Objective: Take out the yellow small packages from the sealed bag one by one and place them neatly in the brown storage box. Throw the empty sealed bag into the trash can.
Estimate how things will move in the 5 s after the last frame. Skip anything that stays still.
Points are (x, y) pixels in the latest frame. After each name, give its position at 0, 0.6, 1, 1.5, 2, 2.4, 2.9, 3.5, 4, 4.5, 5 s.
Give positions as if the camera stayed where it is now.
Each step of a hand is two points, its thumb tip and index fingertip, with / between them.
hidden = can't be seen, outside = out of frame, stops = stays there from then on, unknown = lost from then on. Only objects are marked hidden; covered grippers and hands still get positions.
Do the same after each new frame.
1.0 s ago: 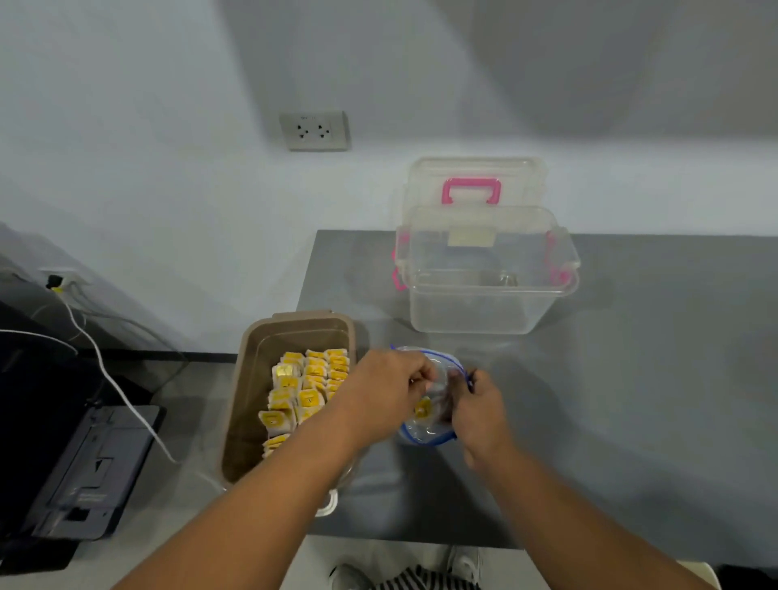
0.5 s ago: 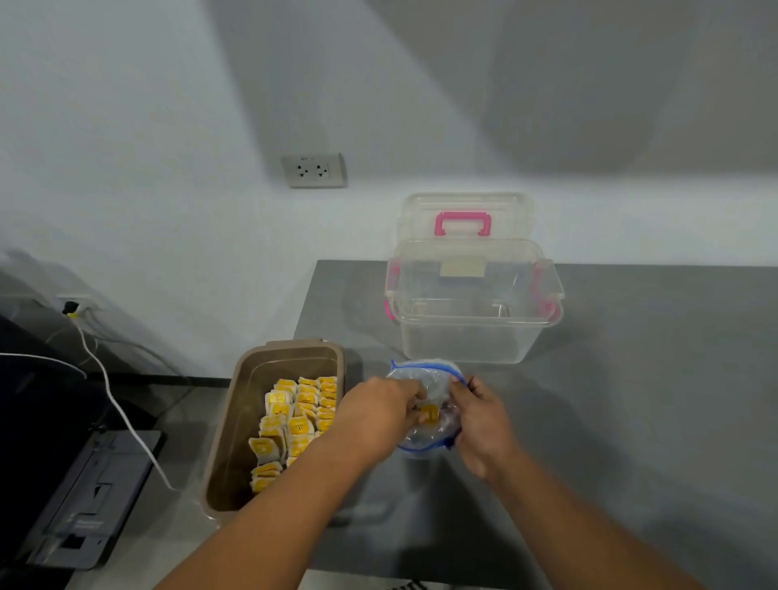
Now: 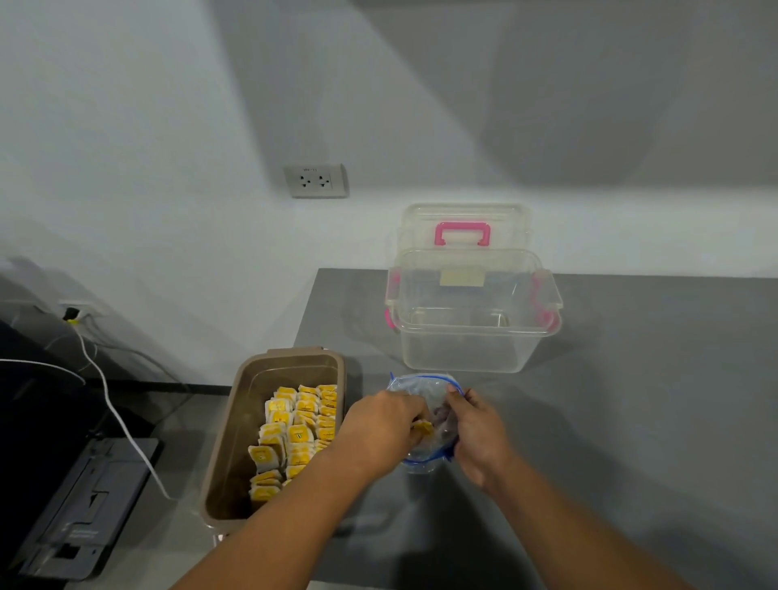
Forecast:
clear zip bag with blue seal: (428, 422) (416, 427) (396, 416) (382, 422) (384, 429) (385, 433) (395, 437) (412, 507) outside outside outside
small yellow and white packet: (422, 428) (404, 405) (343, 381) (264, 444) (263, 453) (263, 460) (258, 463) hidden hidden hidden hidden
left hand: (423, 424)/(419, 415) (404, 402)/(403, 396) (345, 378)/(350, 364) (272, 431)/(277, 427) (264, 441)/(269, 436) (264, 452)/(264, 449) (287, 408)/(290, 413) (394, 514)/(425, 456) outside outside outside
right hand: (446, 391)/(433, 393) (428, 416)/(428, 401) (412, 403)/(418, 393) (402, 377)/(394, 391) (408, 385)/(399, 395) (410, 387)/(401, 400) (425, 394)/(415, 406) (450, 445)/(431, 440) outside outside outside

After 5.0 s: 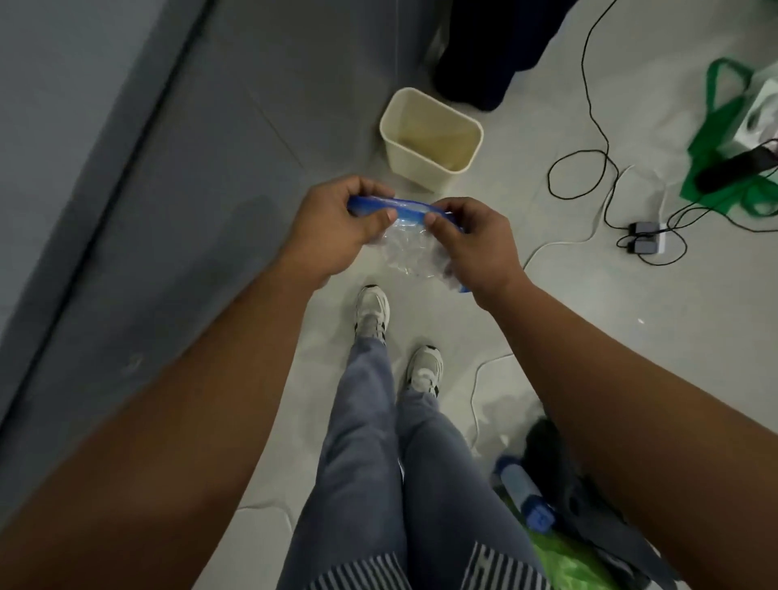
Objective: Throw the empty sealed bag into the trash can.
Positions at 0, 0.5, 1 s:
clear zip bag with blue seal: (411, 238) (420, 156) (438, 139)
left hand: (392, 215)/(391, 200) (398, 140)/(399, 133) (426, 127)/(428, 120)
right hand: (430, 216)/(432, 214) (459, 162)/(458, 168) (459, 162)/(471, 170)

